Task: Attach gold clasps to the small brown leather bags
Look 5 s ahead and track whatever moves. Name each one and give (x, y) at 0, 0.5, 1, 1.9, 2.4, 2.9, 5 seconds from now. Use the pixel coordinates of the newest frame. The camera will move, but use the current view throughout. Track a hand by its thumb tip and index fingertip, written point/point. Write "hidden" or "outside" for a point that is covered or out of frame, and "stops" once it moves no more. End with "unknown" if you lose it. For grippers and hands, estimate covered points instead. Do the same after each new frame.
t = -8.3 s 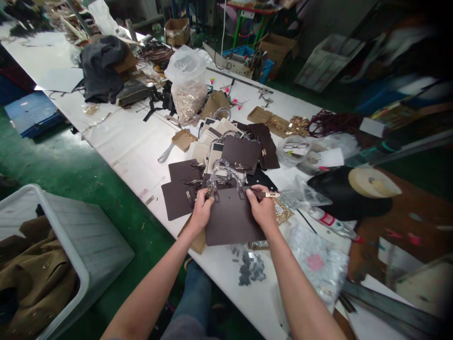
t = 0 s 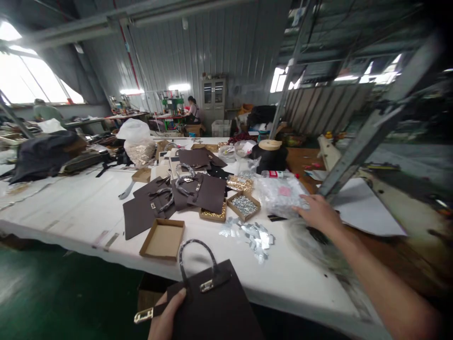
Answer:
brown leather bag panel with handle: (214, 310) (217, 315) (229, 326) (222, 322) outside outside (213, 301)
clear plastic packet of wrapped clasps: (287, 195) (287, 195) (287, 195) (287, 195) (287, 195) (287, 195) (297, 183)
left hand: (184, 287)/(183, 289) (181, 286)/(185, 283) (174, 286)/(184, 285) (169, 287)/(178, 288) (172, 318)/(182, 314) (176, 333)/(191, 336) (188, 279)/(185, 274)
right hand: (294, 205)/(299, 197) (264, 212)/(264, 199) (262, 207)/(261, 205) (221, 285)/(218, 257) (223, 312)/(226, 304) (240, 310)/(240, 304) (310, 178)/(309, 182)

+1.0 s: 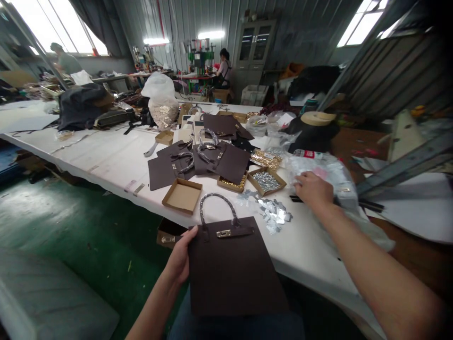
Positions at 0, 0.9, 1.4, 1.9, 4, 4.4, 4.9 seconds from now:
brown leather bag panel with handle: (234, 269) (228, 265) (222, 285) (232, 305) (223, 250) (229, 227) (230, 226)
clear plastic packet of wrapped clasps: (333, 181) (333, 181) (333, 181) (333, 181) (346, 165) (352, 183) (339, 228)
left hand: (199, 228)/(206, 229) (194, 228)/(202, 230) (195, 249)/(202, 249) (197, 260)/(208, 265) (211, 226)/(207, 223) (228, 193)/(226, 201) (234, 203)/(217, 184)
right hand: (298, 182)/(296, 179) (242, 237)/(242, 215) (240, 257)/(243, 253) (258, 259)/(258, 256) (387, 154)/(381, 159) (429, 194)/(422, 187) (427, 259)/(417, 243)

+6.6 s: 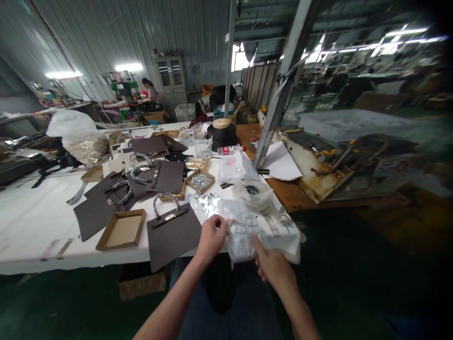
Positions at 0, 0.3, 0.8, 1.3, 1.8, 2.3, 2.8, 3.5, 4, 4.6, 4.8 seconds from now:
clear plastic packet of wrapped clasps: (241, 230) (233, 226) (236, 231) (252, 229) (268, 230) (273, 237) (274, 227) (268, 153) (244, 161) stops
left hand: (227, 222)/(225, 229) (232, 221)/(230, 229) (240, 219)/(238, 226) (243, 225)/(239, 228) (251, 218)/(246, 222) (260, 222)/(257, 226) (258, 214)/(255, 218) (269, 121)/(265, 124) (194, 164)/(191, 167) (153, 229)/(148, 221) (144, 234)/(145, 229)
right hand: (252, 240)/(256, 266) (237, 230)/(234, 212) (247, 218)/(245, 222) (248, 215)/(247, 216) (264, 203)/(265, 205) (262, 217)/(260, 219) (296, 202)/(296, 204) (289, 159)/(282, 161) (245, 168)/(246, 167) (159, 214)/(162, 218) (160, 213)/(164, 218)

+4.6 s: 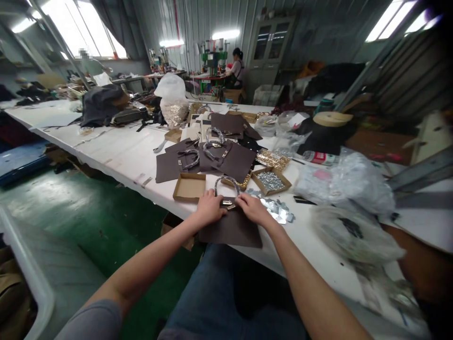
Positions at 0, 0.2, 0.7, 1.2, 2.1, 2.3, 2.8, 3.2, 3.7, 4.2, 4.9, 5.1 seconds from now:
brown leather bag panel with handle: (231, 225) (229, 226) (235, 245) (232, 256) (250, 281) (240, 264) (228, 232) (218, 222) stops
small gold clasp: hidden hidden hidden hidden hidden hidden (261, 234) (273, 243) (275, 256) (275, 265) (278, 279) (278, 282)
left hand: (226, 210)/(221, 199) (216, 209)/(217, 205) (216, 212)/(217, 211) (222, 211)/(208, 212) (226, 235)/(229, 228) (225, 220)/(226, 214) (237, 197)/(232, 176) (275, 254)/(278, 241) (277, 264)/(285, 260) (275, 270)/(288, 270) (274, 283)/(288, 282) (274, 284)/(288, 283)
right hand: (237, 199)/(237, 204) (239, 199)/(239, 205) (238, 208)/(238, 211) (247, 217)/(247, 221) (263, 238)/(261, 234) (265, 238)/(265, 227) (266, 235)/(266, 231) (285, 247)/(284, 243) (280, 262)/(278, 256) (283, 272)/(281, 270) (290, 282)/(282, 275) (289, 289)/(283, 281)

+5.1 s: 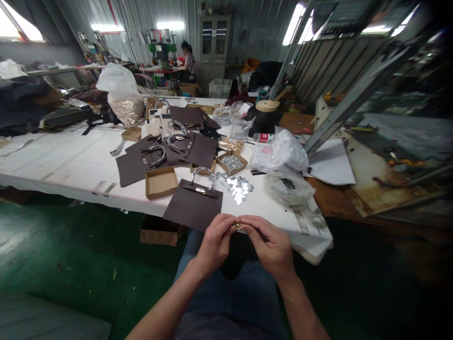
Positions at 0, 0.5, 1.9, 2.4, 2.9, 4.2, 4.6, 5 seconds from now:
brown leather bag panel with handle: (193, 206) (193, 206) (193, 206) (193, 206) (192, 212) (193, 214) (202, 210) (212, 217)
small gold clasp: (238, 227) (237, 227) (233, 241) (222, 235) (195, 211) hidden hidden hidden
left hand: (235, 229)/(244, 224) (238, 227)/(246, 231) (231, 245)/(234, 247) (218, 239)/(217, 231) (188, 198)/(194, 191) (185, 189)/(182, 189) (191, 178)/(188, 176) (205, 191)/(204, 175)
right hand: (246, 228)/(241, 225) (244, 225)/(241, 229) (239, 247)/(236, 247) (228, 239)/(227, 239) (197, 214)/(195, 213) (219, 192)/(222, 194) (229, 189)/(231, 191) (228, 192)/(230, 192)

